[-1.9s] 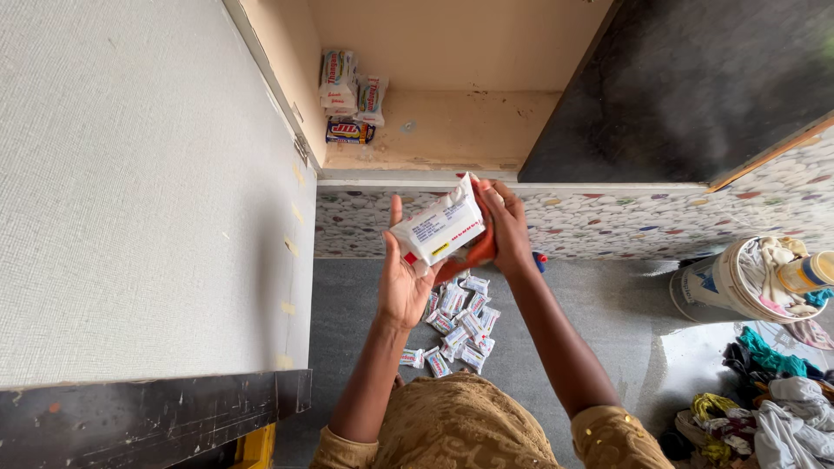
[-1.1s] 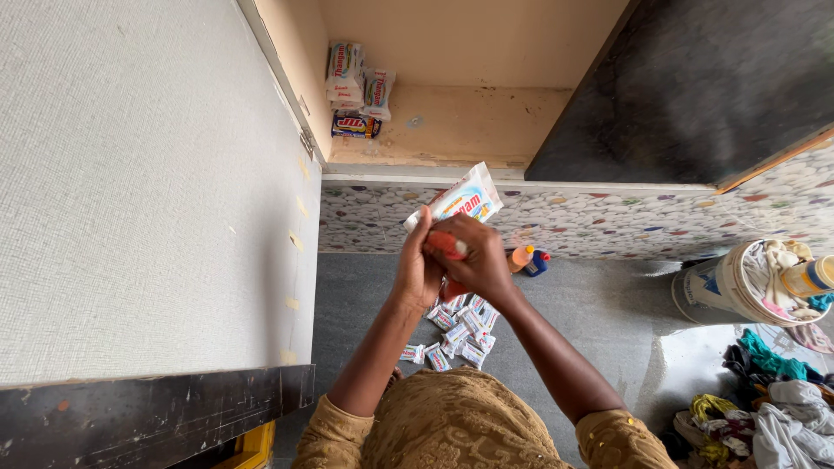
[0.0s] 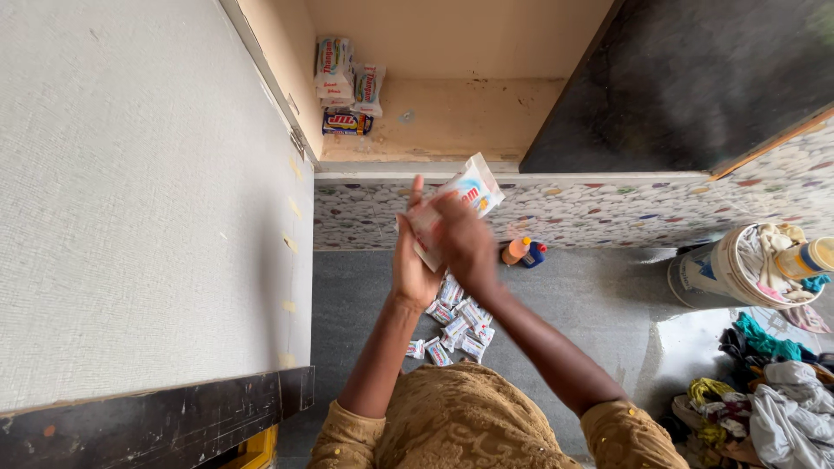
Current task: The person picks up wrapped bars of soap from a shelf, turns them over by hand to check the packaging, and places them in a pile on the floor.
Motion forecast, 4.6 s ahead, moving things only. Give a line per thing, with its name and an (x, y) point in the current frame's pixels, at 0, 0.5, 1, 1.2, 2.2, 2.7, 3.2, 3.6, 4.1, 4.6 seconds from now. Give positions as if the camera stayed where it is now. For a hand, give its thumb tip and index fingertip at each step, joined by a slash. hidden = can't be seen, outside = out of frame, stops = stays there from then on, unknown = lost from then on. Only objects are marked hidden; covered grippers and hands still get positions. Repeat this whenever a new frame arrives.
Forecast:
white Thangam wrapped soap bar: (450, 211) (445, 220) (449, 229) (453, 235) (443, 244) (428, 214) (420, 209) (412, 197) (460, 219) (469, 193)
orange patterned cloth: (440, 224) (470, 205) (486, 219) (492, 204) (446, 188) (483, 209) (476, 243) (455, 237) (509, 233) (422, 206)
left hand: (395, 215)/(418, 181) (398, 220)/(422, 191) (396, 221)/(428, 188) (401, 222)/(440, 197) (456, 232)/(456, 222) (425, 210)/(425, 190) (418, 200)/(420, 187) (405, 201)/(394, 184) (435, 216)/(450, 206) (428, 217)/(438, 202)
right hand: (441, 221)/(439, 204) (466, 209)/(464, 192) (486, 178)/(472, 177) (479, 181)/(472, 186) (451, 219)/(442, 200) (503, 214)/(511, 179) (499, 226)/(478, 214) (453, 238)/(451, 223) (502, 196)/(500, 183) (429, 242)/(422, 213)

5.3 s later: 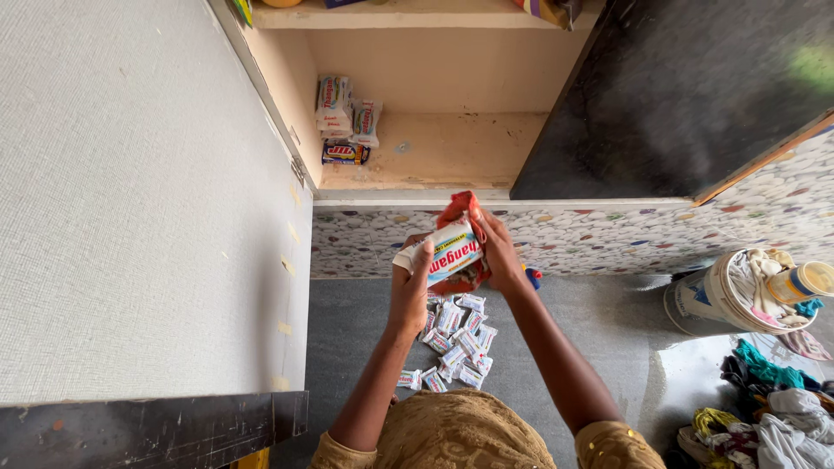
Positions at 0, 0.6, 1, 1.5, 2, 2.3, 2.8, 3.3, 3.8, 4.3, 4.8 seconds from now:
white Thangam wrapped soap bar: (443, 253) (456, 280) (443, 266) (434, 254) (440, 248) (405, 226) (453, 240) (460, 229) (454, 230) (445, 243) (459, 267)
orange patterned cloth: (467, 228) (468, 232) (500, 211) (447, 235) (458, 221) (448, 271) (505, 234) (457, 225) (449, 230) (483, 233) (499, 233)
left hand: (426, 247)/(442, 243) (468, 284)/(458, 277) (442, 259)/(446, 252) (434, 243)/(437, 239) (443, 240)/(444, 227) (396, 229)/(398, 214) (407, 232)/(432, 213) (425, 243)/(430, 216) (416, 250)/(422, 219) (404, 250)/(420, 220) (420, 269)/(440, 240)
right hand: (475, 211)/(460, 207) (455, 227)/(455, 235) (504, 200)/(493, 189) (456, 235)/(445, 222) (463, 222)/(448, 222) (443, 257)/(440, 242) (505, 220)/(498, 223) (458, 238)/(459, 204) (451, 246)/(449, 219) (490, 216)/(486, 200) (498, 218)/(491, 213)

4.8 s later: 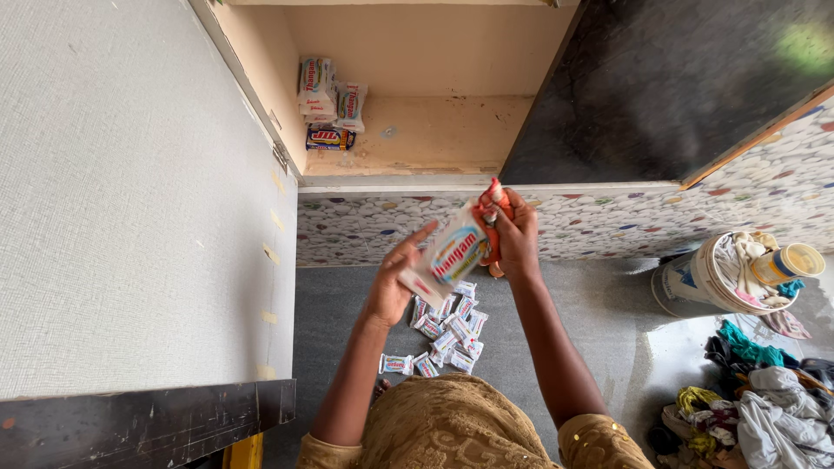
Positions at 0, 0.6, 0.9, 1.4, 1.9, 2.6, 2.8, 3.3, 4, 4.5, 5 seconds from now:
white Thangam wrapped soap bar: (451, 255) (455, 254) (446, 256) (417, 217) (438, 223) (441, 218) (440, 220) (432, 232) (432, 237) (442, 222) (425, 245)
orange patterned cloth: (491, 219) (459, 223) (463, 244) (432, 285) (458, 216) (465, 239) (500, 222) (450, 221) (471, 236) (491, 238) (419, 219)
left hand: (410, 258)/(431, 227) (446, 266)/(451, 238) (456, 262)/(458, 243) (410, 223)/(416, 212) (441, 225)/(442, 211) (431, 227)/(429, 207) (414, 221)/(443, 223) (406, 230)/(422, 192) (381, 233)/(403, 199) (409, 230)/(427, 207) (416, 236)/(430, 210)
right hand: (490, 204)/(483, 198) (455, 227)/(465, 205) (453, 212)/(445, 213) (429, 279)/(427, 255) (475, 192)/(463, 170) (445, 223)/(448, 209) (447, 235)/(455, 215) (462, 208)/(460, 205) (470, 196)/(459, 196) (430, 253)/(439, 254) (414, 245)/(420, 206)

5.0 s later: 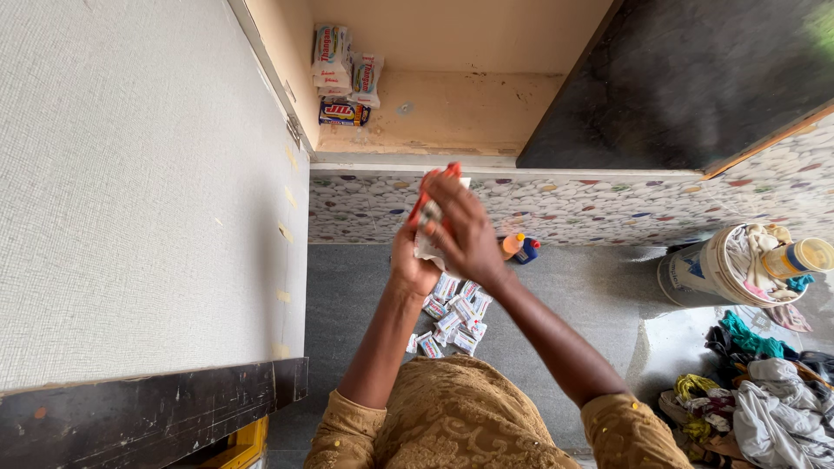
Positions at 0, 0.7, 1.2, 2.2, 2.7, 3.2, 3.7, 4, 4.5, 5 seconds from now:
white Thangam wrapped soap bar: (435, 224) (430, 215) (421, 220) (415, 191) (407, 165) (396, 109) (374, 71) (371, 64) (368, 64) (369, 87)
orange patterned cloth: (431, 197) (407, 238) (440, 203) (452, 253) (435, 228) (416, 170) (399, 134) (397, 136) (416, 135) (413, 151)
left hand: (427, 214)/(442, 188) (381, 206)/(439, 196) (411, 220)/(428, 208) (412, 189)/(416, 190) (402, 161)/(402, 162) (363, 168)/(359, 146) (356, 175)/(358, 144) (356, 182)/(359, 148) stops
right hand: (425, 224)/(433, 183) (403, 275)/(395, 243) (436, 223)/(435, 193) (432, 210)/(429, 213) (420, 183)/(416, 188) (406, 120)/(404, 128) (378, 75)/(381, 83) (375, 62)/(379, 80) (375, 86)/(382, 56) (384, 129)/(394, 92)

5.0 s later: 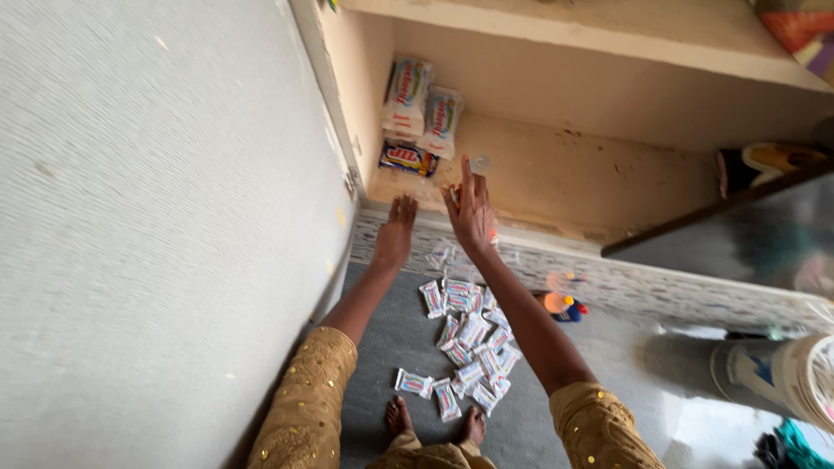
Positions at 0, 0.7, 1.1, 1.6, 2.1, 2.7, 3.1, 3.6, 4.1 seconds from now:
orange patterned cloth: (474, 219) (491, 324) (491, 378) (497, 380) (486, 339) (475, 327) (471, 331) (479, 331) (533, 319)
white Thangam wrapped soap bar: (433, 298) (433, 298) (433, 298) (433, 298) (433, 298) (433, 298) (446, 328) (463, 325) (567, 295)
left hand: (398, 228)/(412, 197) (398, 331)/(410, 299) (416, 355)/(428, 327) (430, 354)/(439, 328) (434, 334)/(444, 313) (437, 328)/(446, 314) (437, 330)/(440, 324) (449, 341)/(440, 328) (502, 310)/(506, 294)
right hand: (447, 189)/(466, 156) (479, 322)/(499, 291) (487, 388)/(494, 350) (491, 388)/(500, 373) (477, 352)/(482, 335) (471, 341)/(472, 326) (466, 346)/(468, 328) (470, 346)/(482, 329) (519, 329)/(535, 312)

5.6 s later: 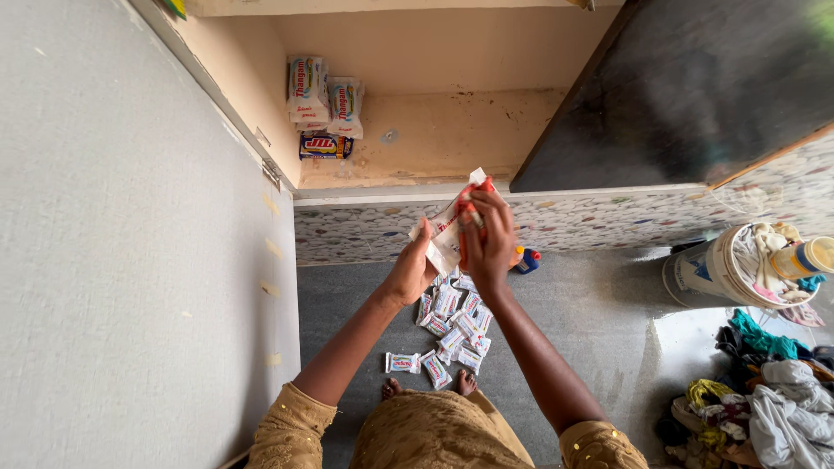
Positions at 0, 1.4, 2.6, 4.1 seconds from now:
orange patterned cloth: (473, 212) (432, 245) (478, 244) (422, 218)
white Thangam wrapped soap bar: (447, 232) (475, 264) (417, 289) (413, 292)
left hand: (421, 220)/(458, 219) (405, 234)/(432, 207) (392, 226)/(430, 200) (411, 221)/(424, 209)
right hand: (467, 213)/(471, 201) (427, 253)/(441, 231) (489, 214)/(497, 190) (429, 243)/(423, 223)

